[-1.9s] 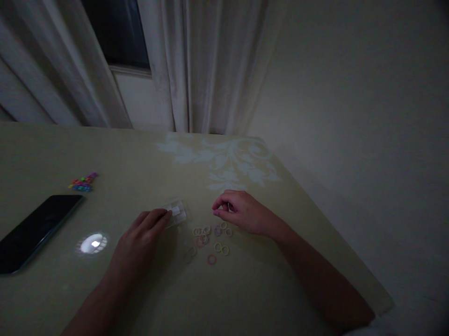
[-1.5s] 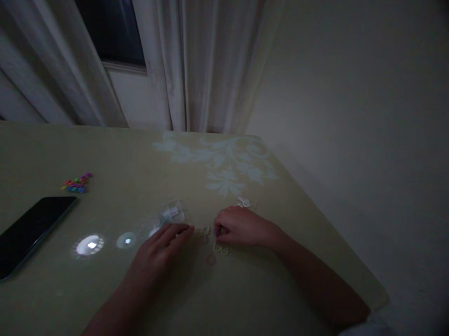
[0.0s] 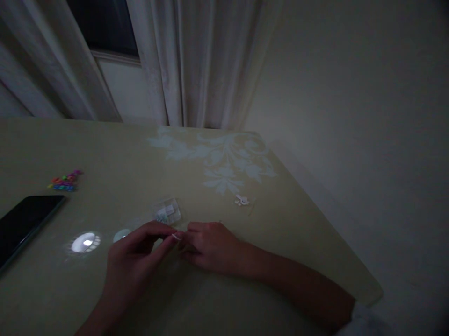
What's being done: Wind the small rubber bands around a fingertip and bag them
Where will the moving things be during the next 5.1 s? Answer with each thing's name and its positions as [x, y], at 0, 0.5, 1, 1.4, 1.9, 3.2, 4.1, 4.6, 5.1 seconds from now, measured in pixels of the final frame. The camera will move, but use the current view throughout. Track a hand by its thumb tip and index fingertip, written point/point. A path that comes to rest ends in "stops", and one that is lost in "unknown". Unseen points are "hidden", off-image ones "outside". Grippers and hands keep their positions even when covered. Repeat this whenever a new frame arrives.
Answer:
white rubber band: [176, 237] [175, 245] [169, 242] [170, 237] [172, 241] [175, 238] [177, 242] stops
white rubber band: hidden [193, 228] [177, 236] [178, 238] [174, 239] [176, 237] [178, 241] stops
left hand: [178, 233]/[176, 235] [179, 239]/[176, 241] [178, 233]/[179, 232] [178, 231]/[176, 230] [180, 233]/[179, 229] [180, 231]/[172, 239] [184, 236]/[186, 233] [184, 236]/[182, 238] [183, 237]/[187, 236]
right hand: [181, 258]/[181, 250] [192, 231]/[193, 228] [183, 238]/[184, 235] [191, 251]/[188, 253] [192, 244]/[193, 237] [207, 225]/[206, 223] [214, 220]/[212, 220] [227, 221]/[226, 223] [218, 223]/[219, 222]

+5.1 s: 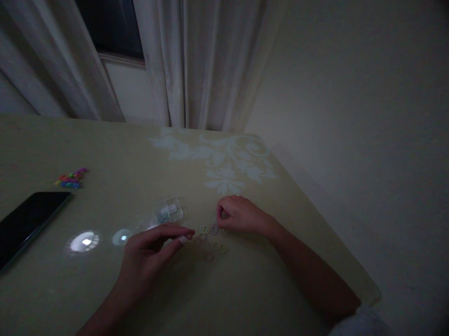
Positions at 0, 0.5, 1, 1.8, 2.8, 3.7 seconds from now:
purple rubber band: [215, 229] [215, 229] [215, 229] hidden [213, 228] [202, 241]
left hand: [186, 234]/[190, 234] [189, 238]/[194, 239] [188, 236]/[189, 238] [188, 239]/[195, 238] [166, 225]/[184, 207] [187, 243]/[199, 240]
right hand: [219, 222]/[220, 221] [200, 240]/[200, 238] [230, 230]/[229, 230] [195, 243]/[196, 238] [215, 227]/[215, 225] [198, 246]/[198, 244]

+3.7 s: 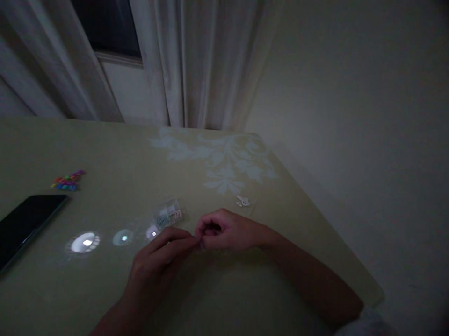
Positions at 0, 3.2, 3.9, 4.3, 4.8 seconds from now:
purple rubber band: [201, 244] hidden [188, 242] [184, 238] [184, 237]
left hand: [186, 246]/[198, 243] [191, 239]/[200, 237] [191, 238]/[194, 231] [185, 234]/[188, 232] [186, 233]/[188, 231]
right hand: [197, 249]/[197, 247] [214, 232]/[211, 231] [203, 245]/[202, 242] [199, 223]/[200, 220] [204, 231]/[203, 228]

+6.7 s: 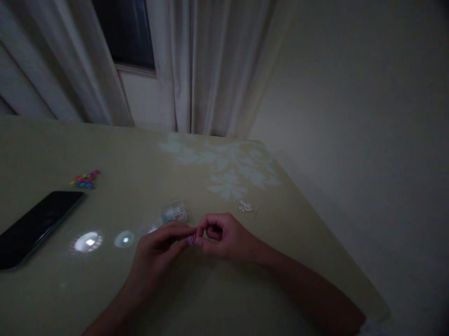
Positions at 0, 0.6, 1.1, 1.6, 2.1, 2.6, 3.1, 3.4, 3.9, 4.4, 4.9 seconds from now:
left hand: [192, 238]/[196, 233] [174, 199]/[177, 202] [179, 224]/[187, 217] [181, 235]/[192, 231] [197, 245]/[204, 245] [189, 233]/[194, 233] [170, 224]/[178, 216] [188, 244]/[199, 239] [186, 228]/[177, 234] [190, 240]/[197, 233] [188, 233]/[184, 237]
right hand: [194, 249]/[198, 244] [216, 201]/[216, 204] [194, 249]/[193, 243] [206, 243]/[206, 242] [211, 238]/[211, 236] [202, 234]/[203, 232] [199, 242]/[200, 240] [195, 238]/[196, 239] [202, 260]/[202, 256] [194, 241]/[198, 240] [211, 264]/[211, 262]

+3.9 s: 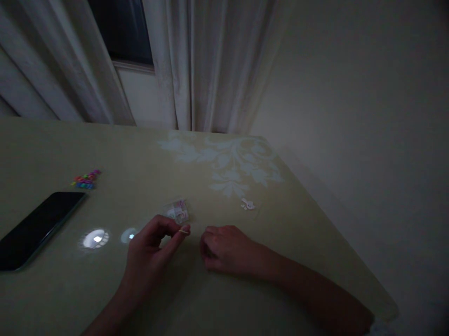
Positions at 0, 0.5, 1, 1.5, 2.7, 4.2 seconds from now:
left hand: [187, 228]/[178, 234] [192, 240]/[198, 233] [190, 234]/[185, 237] [195, 243]/[200, 240] [197, 245]/[203, 237] [196, 242]/[199, 243]
right hand: [204, 259]/[204, 255] [196, 242]/[200, 240] [214, 263]/[214, 261] [198, 247]/[204, 242] [203, 256]/[205, 249] [200, 251]/[202, 244]

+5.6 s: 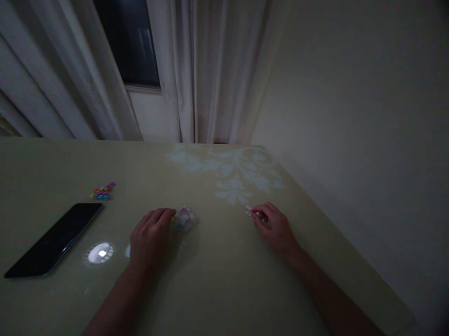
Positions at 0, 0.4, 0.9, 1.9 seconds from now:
small clear plastic box: [183, 218] [182, 223] [221, 254] [221, 253]
clear plastic lid with white marking: [251, 212] [254, 213] [229, 242] [227, 252]
left hand: [171, 225]/[176, 216] [184, 227]/[175, 209] [209, 265]/[211, 229] [214, 260]/[222, 236]
right hand: [254, 214]/[252, 214] [251, 222]/[253, 204] [231, 264]/[226, 237] [224, 255]/[219, 240]

